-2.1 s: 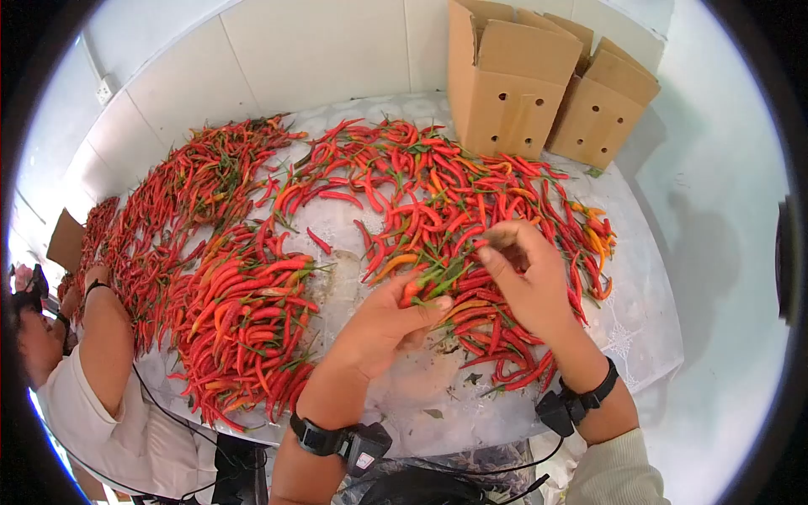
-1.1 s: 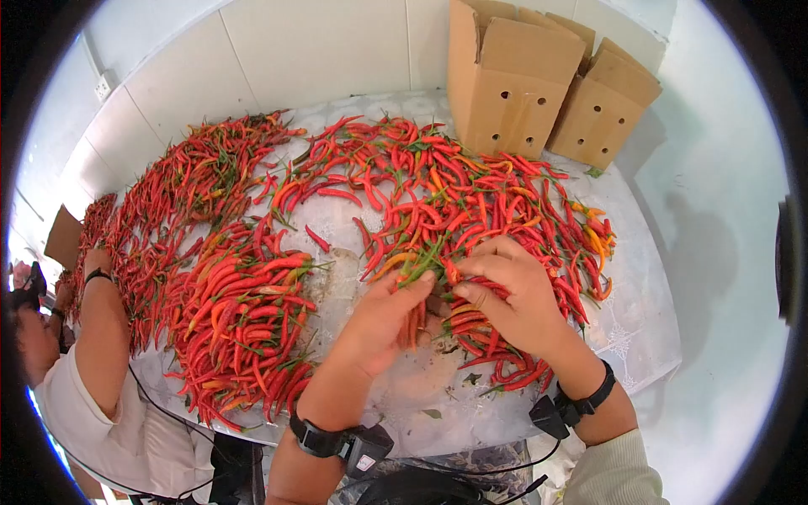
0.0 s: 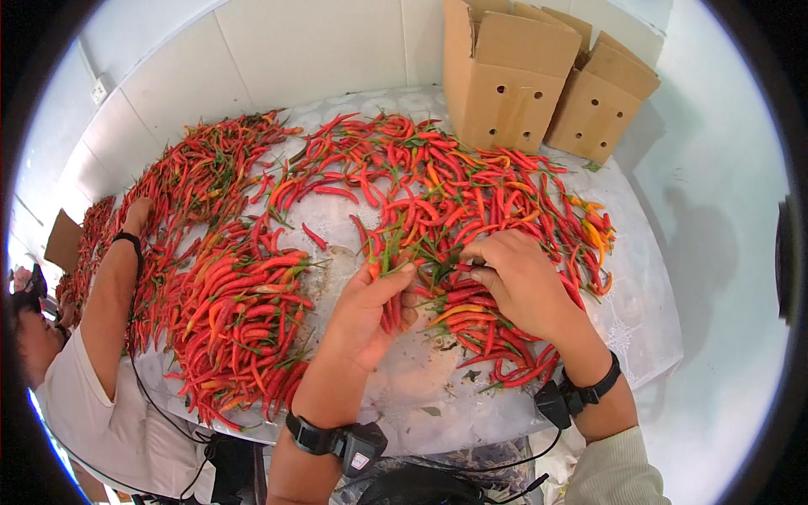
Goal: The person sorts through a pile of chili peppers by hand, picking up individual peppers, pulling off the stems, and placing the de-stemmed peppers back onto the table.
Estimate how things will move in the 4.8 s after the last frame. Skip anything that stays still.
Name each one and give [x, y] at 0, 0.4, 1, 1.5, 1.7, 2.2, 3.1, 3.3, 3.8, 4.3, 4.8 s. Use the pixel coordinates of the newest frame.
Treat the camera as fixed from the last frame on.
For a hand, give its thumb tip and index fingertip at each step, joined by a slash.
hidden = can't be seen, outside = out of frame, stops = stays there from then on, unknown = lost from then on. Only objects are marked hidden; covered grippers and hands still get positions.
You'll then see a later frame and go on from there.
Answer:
bunch of red chili peppers with green stems: [390, 285] [406, 291] [396, 289] [400, 290] [397, 288] [397, 286] [404, 285] [409, 289] [404, 288] [426, 300] [391, 285]
left hand: [407, 267]/[409, 260] [426, 271]/[430, 262] [413, 270]/[412, 262] [420, 274]/[420, 268] [418, 272]/[418, 266] [422, 275]/[419, 266] [429, 289]/[424, 271] [433, 283]/[426, 272] [425, 277]/[418, 271] [447, 290]/[444, 280] [417, 281]/[409, 263]
right hand: [479, 276]/[473, 260] [460, 297]/[451, 285] [487, 267]/[471, 248] [492, 265]/[481, 255] [482, 269]/[474, 254] [486, 261]/[484, 233] [566, 74]/[563, 75] [525, 207]/[526, 204] [493, 281]/[492, 266] [471, 290]/[470, 272] [477, 307]/[479, 287]

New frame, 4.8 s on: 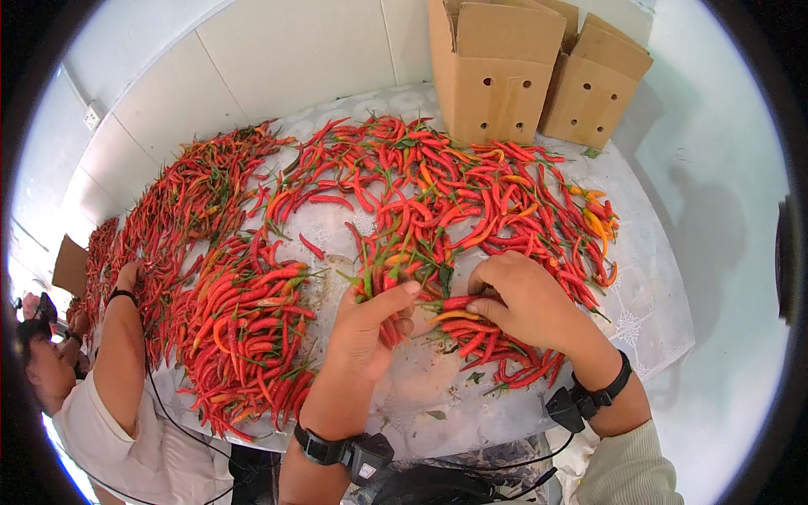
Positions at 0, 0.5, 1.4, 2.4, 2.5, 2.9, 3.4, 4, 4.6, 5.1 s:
bunch of red chili peppers with green stems: [385, 293] [408, 291] [372, 288] [394, 297] [391, 295] [383, 293] [385, 292] [384, 293] [399, 293] [367, 294]
red chili pepper with green stem: [457, 303] [439, 278] hidden hidden hidden hidden hidden hidden hidden hidden
left hand: [410, 288]/[402, 269] [428, 281]/[420, 261] [379, 274]/[385, 262] [424, 295]/[413, 269] [417, 292]/[408, 270] [405, 283]/[398, 269] [405, 282]/[398, 269] [402, 279]/[397, 269] [431, 287]/[414, 258] [365, 278]/[377, 272]
right hand: [476, 308]/[477, 287] [457, 298]/[459, 286] [476, 330]/[478, 308] [470, 301]/[470, 283] [473, 317]/[469, 301] [487, 304]/[484, 290] [476, 295]/[478, 281] [463, 310]/[467, 295] [437, 324]/[441, 293] [478, 350]/[471, 325]

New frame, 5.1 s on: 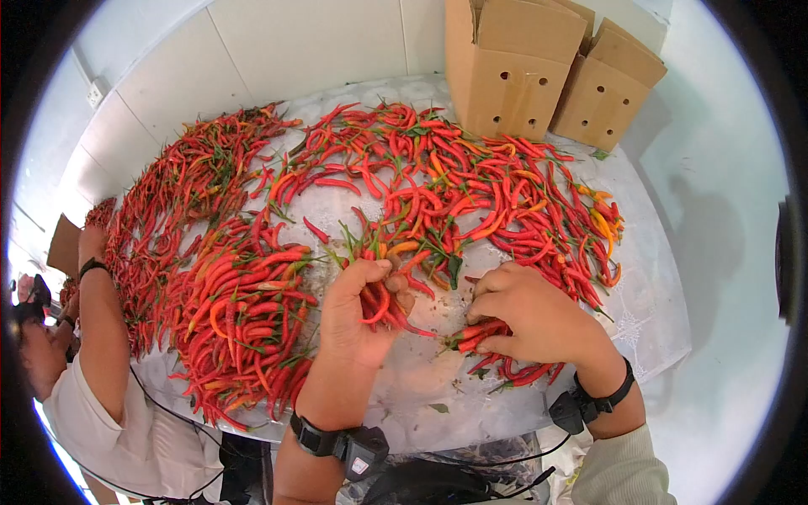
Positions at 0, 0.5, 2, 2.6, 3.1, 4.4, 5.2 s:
bunch of red chili peppers with green stems: [376, 280] [398, 285] [392, 280] [386, 280] [384, 280] [389, 282] [390, 282]
left hand: [375, 263]/[387, 258] [416, 269]/[412, 249] [408, 267]/[402, 246] [396, 261]/[395, 248] [394, 261]/[394, 248] [397, 261]/[403, 251] [397, 266]/[405, 260]
right hand: [486, 343]/[480, 317] [482, 273]/[489, 262] [476, 308]/[476, 289] [480, 301]/[478, 284] [473, 319]/[473, 304] [530, 221]/[518, 216] [570, 186]/[577, 146]

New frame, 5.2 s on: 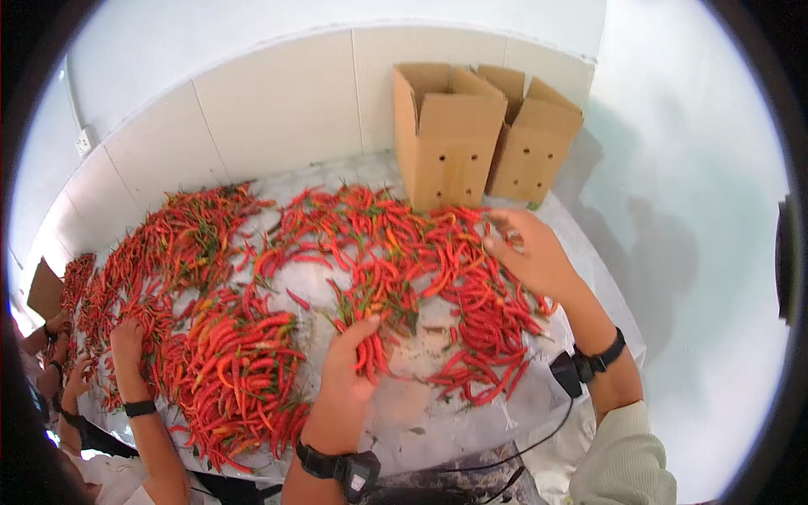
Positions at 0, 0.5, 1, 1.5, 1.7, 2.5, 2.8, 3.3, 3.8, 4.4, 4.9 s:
bunch of red chili peppers with green stems: [365, 333] [362, 336] [363, 336] [367, 336] [367, 337] [367, 338] [368, 337] [385, 336] [381, 335] [370, 331] [366, 337]
curved red chili pepper: hidden hidden hidden hidden hidden hidden [428, 318] [424, 318] [471, 275] [456, 63] hidden
left hand: [369, 320]/[374, 316] [363, 315]/[367, 314] [366, 319]/[370, 320] [368, 320]/[380, 323] [369, 320]/[379, 321] [369, 319]/[376, 318] [382, 323]/[378, 314] [413, 336]/[387, 305] [408, 337]/[387, 307] [393, 330]/[377, 306] [373, 320]/[380, 322]
right hand: [491, 246]/[496, 214] [430, 353]/[436, 302] [464, 299]/[451, 280] [453, 307]/[450, 294] [435, 350]/[433, 333] [430, 345]/[425, 331] [430, 330]/[425, 310] [424, 328]/[423, 315] [464, 287]/[474, 267] [482, 93]/[502, 79] [450, 305]/[447, 289]

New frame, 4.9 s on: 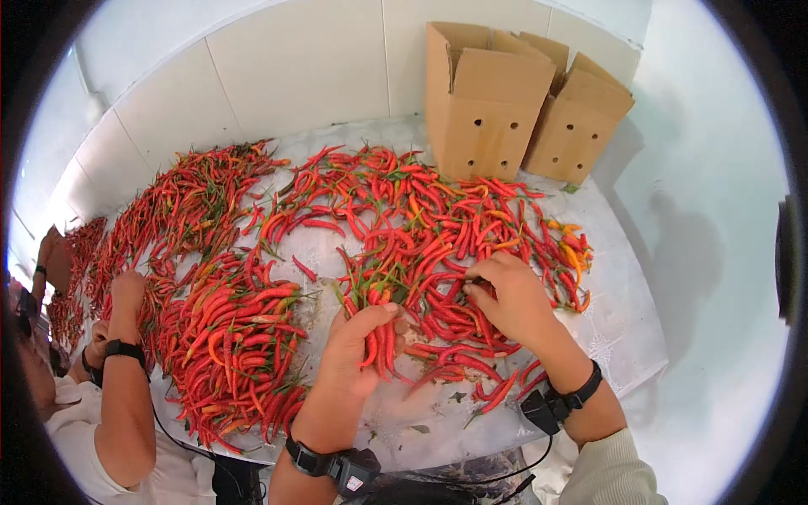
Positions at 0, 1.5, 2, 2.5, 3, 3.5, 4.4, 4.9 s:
bunch of red chili peppers with green stems: [374, 322] [397, 329] [389, 324] [400, 328] [398, 325] [382, 321] [376, 320] [395, 326]
long red chili pepper: hidden hidden hidden [436, 337] [417, 343] [396, 329] hidden hidden
left hand: [384, 303]/[392, 305] [422, 324]/[418, 300] [415, 320]/[406, 293] [423, 317]/[420, 292] [425, 323]/[414, 294] [397, 309]/[398, 298] [387, 306]/[390, 297] [419, 313]/[411, 285]
right hand: [475, 291]/[474, 272] [461, 299]/[465, 287] [479, 306]/[480, 289] [456, 323]/[448, 307] [468, 308]/[474, 295] [456, 304]/[463, 293] [456, 331]/[462, 318] [432, 346]/[430, 332]

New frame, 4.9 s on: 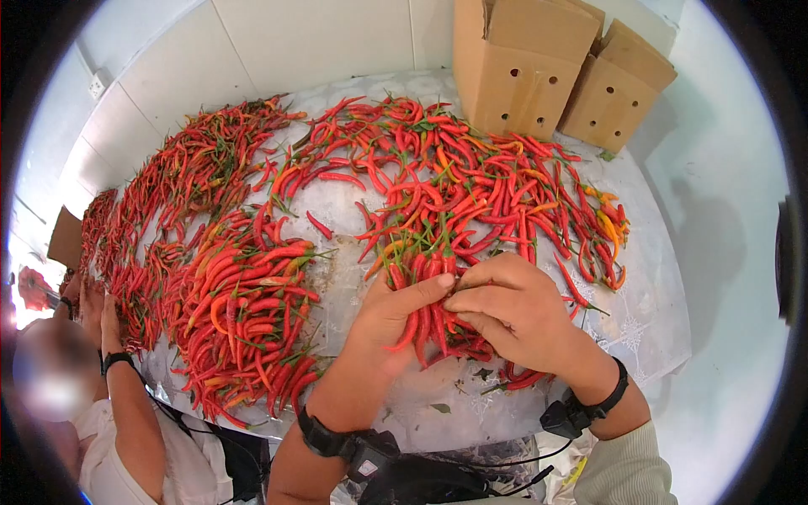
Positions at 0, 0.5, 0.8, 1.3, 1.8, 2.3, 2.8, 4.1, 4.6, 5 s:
bunch of red chili peppers with green stems: [420, 293] [413, 289] [408, 287] [411, 287] [410, 286] [439, 308] [263, 213] [266, 251] stops
plump red chili pepper: hidden hidden [472, 257] [489, 258] [472, 286] hidden hidden hidden hidden hidden
thin red chili pepper: hidden hidden hidden hidden hidden hidden hidden hidden [453, 301] [457, 277]
left hand: [449, 279]/[440, 245] [439, 286]/[433, 251] [427, 276]/[429, 253] [438, 285]/[430, 251] [436, 281]/[435, 244] [473, 313]/[465, 261] [293, 260]/[253, 183] [437, 328]/[445, 311] [435, 277]/[443, 273] [439, 282]/[439, 270]
right hand: [462, 318]/[461, 301] [483, 294]/[487, 275] [486, 273]/[487, 250] [501, 258]/[480, 254] [485, 290]/[473, 260] [472, 310]/[485, 291] [485, 303]/[489, 286] [514, 275]/[508, 246] [478, 297]/[472, 281] [482, 288]/[485, 265]

